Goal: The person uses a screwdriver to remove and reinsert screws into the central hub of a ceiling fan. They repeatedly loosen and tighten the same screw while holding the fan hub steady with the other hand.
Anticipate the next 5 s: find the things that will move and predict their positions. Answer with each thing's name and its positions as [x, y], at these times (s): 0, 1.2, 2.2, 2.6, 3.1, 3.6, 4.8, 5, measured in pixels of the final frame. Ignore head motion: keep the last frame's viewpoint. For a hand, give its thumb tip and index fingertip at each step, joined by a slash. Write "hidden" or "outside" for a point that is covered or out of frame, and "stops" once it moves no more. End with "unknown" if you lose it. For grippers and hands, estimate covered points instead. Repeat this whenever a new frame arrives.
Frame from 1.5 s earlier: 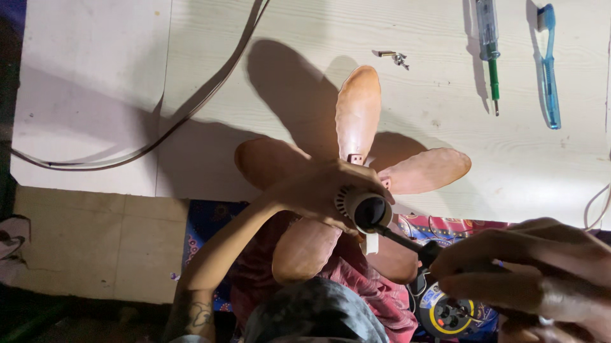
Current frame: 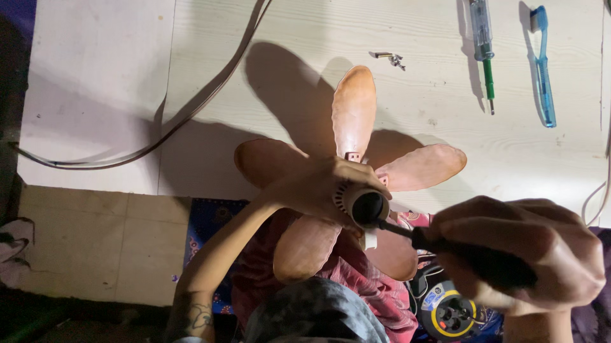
black-handled screwdriver: [422, 239] [423, 264] [439, 234] [458, 241] [466, 278] [457, 273] [471, 272] [472, 268]
left hand: [363, 236]/[386, 197] [357, 235]/[387, 194] [360, 243]/[388, 198] [373, 239]/[392, 191] [381, 235]/[401, 191] [379, 234]/[396, 188] [394, 234]/[398, 187] [395, 233]/[397, 187]
right hand: [447, 229]/[463, 214] [545, 331]/[489, 331] [487, 268]/[513, 235] [522, 275]/[488, 227] [485, 308]/[513, 283] [499, 298]/[485, 268] [492, 300]/[486, 275] [516, 292]/[500, 264]

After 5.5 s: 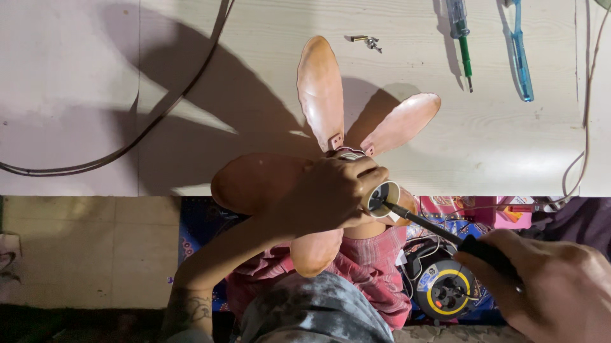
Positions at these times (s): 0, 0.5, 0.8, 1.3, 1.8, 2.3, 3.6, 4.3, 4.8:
small fan with five pink blades: [350, 184] [351, 186] [351, 186] [352, 190] [348, 189] [348, 191] [347, 195] stops
black-handled screwdriver: [466, 245] [464, 251] [461, 256] [455, 253] [456, 258] [450, 260] [454, 268] [455, 275] [450, 271]
left hand: [374, 223]/[380, 180] [386, 219]/[382, 183] [386, 223]/[380, 182] [383, 222]/[376, 189] [378, 220]/[379, 184] [380, 222]/[376, 190] [382, 232]/[379, 194] stops
right hand: [467, 262]/[479, 246] [504, 271]/[482, 237] [463, 277]/[479, 240] [476, 281]/[471, 253] [471, 283]/[478, 249] [483, 293]/[477, 277] [495, 286]/[477, 263] [454, 281]/[434, 271] [481, 291]/[467, 258]

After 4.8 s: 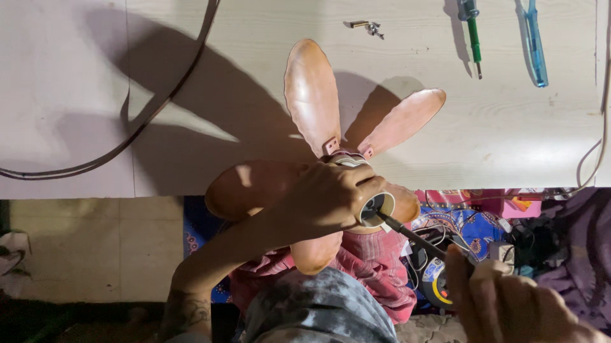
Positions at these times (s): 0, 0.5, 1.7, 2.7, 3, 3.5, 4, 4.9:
small fan with five pink blades: [346, 189] [344, 188] [342, 188] [340, 190] [338, 188] [341, 186] [342, 174] [344, 165]
black-handled screwdriver: [452, 261] [461, 260] [448, 268] [445, 269] [444, 268] [442, 257] [515, 183] [524, 21]
left hand: [381, 222]/[375, 186] [379, 214]/[371, 189] [367, 205]/[370, 189] [373, 225]/[366, 189] [374, 215]/[366, 188] [371, 214]/[367, 190] [358, 206]/[380, 155] [360, 25]/[375, 34]
right hand: [483, 281]/[470, 248] [458, 272]/[466, 265] [471, 299]/[473, 264] [475, 267]/[474, 252] [478, 273]/[474, 250] [461, 285]/[443, 252] [525, 189]/[516, 193] [510, 14]/[505, 47]

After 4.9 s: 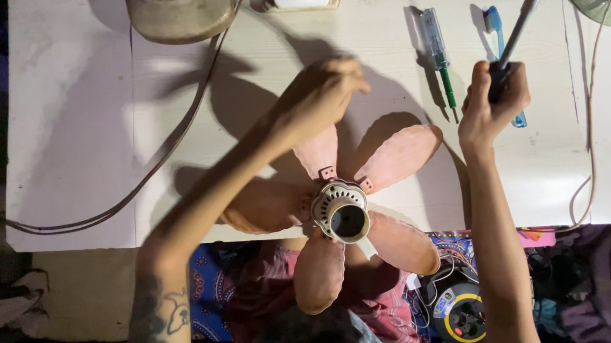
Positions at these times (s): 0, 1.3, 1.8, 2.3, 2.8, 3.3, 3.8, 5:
black-handled screwdriver: [499, 69] [489, 73] [485, 72] [458, 84] [445, 105] [439, 105] [439, 103] [430, 101]
small metal screw: hidden hidden hidden hidden [398, 51] [397, 52] [394, 49] [376, 53]
left hand: [349, 80]/[364, 87] [342, 73]/[354, 77] [343, 90]/[352, 83] [378, 88]/[382, 82] [382, 53]/[392, 39] [384, 58]/[393, 46] [379, 52]/[389, 39] [368, 49]/[375, 48]
right hand: [485, 63]/[487, 90] [476, 69]/[480, 93] [469, 70]/[475, 93] [444, 85]/[461, 94] [431, 107]/[451, 106] [423, 108]/[443, 105] [422, 105]/[443, 101] [415, 105]/[438, 99]

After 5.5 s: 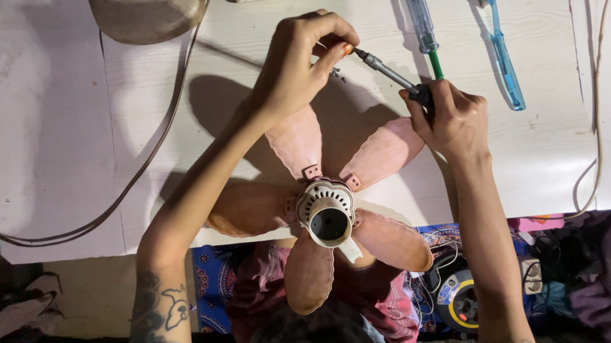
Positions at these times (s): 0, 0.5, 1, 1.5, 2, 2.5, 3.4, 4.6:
small fan with five pink blades: [326, 209] [326, 209] [326, 209] [310, 219] [329, 220] [275, 231] [273, 244] [275, 250]
black-handled screwdriver: [417, 92] [424, 87] [431, 87] [478, 188] [497, 199] [469, 238] [399, 262] [397, 266]
small metal screw: [352, 49] [365, 34] [366, 31] [402, 158] [431, 158] [394, 202] [308, 220] hidden
left hand: [349, 44]/[353, 41] [355, 31]/[364, 14] [318, 60]/[323, 32] [320, 262]/[335, 182] [341, 231]/[348, 202] [310, 189]/[280, 182] [280, 219]/[283, 184] [303, 185]/[290, 190]
right hand: [407, 93]/[431, 94] [408, 90]/[432, 89] [411, 94]/[436, 91] [460, 195]/[486, 183] [475, 202]/[500, 191] [454, 243]/[474, 232] [394, 274]/[414, 265] [394, 278]/[413, 265]

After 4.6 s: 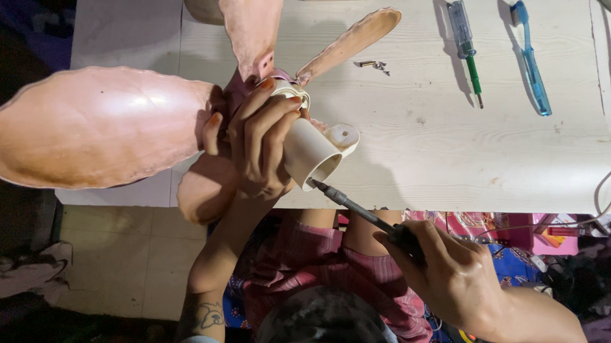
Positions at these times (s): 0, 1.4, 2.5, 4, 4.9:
small fan with five pink blades: [272, 119] [277, 118] [270, 117] [262, 113] [260, 111]
black-handled screwdriver: [395, 232] [387, 261] [380, 253] [378, 240] [378, 232]
left hand: [308, 110]/[295, 110] [302, 110]/[300, 112] [291, 119]/[290, 107] [293, 113]/[286, 103] [296, 103]/[284, 100]
right hand: [391, 246]/[411, 231] [391, 267]/[416, 254] [381, 263]/[403, 246] [382, 250]/[397, 236] [379, 246]/[384, 229]

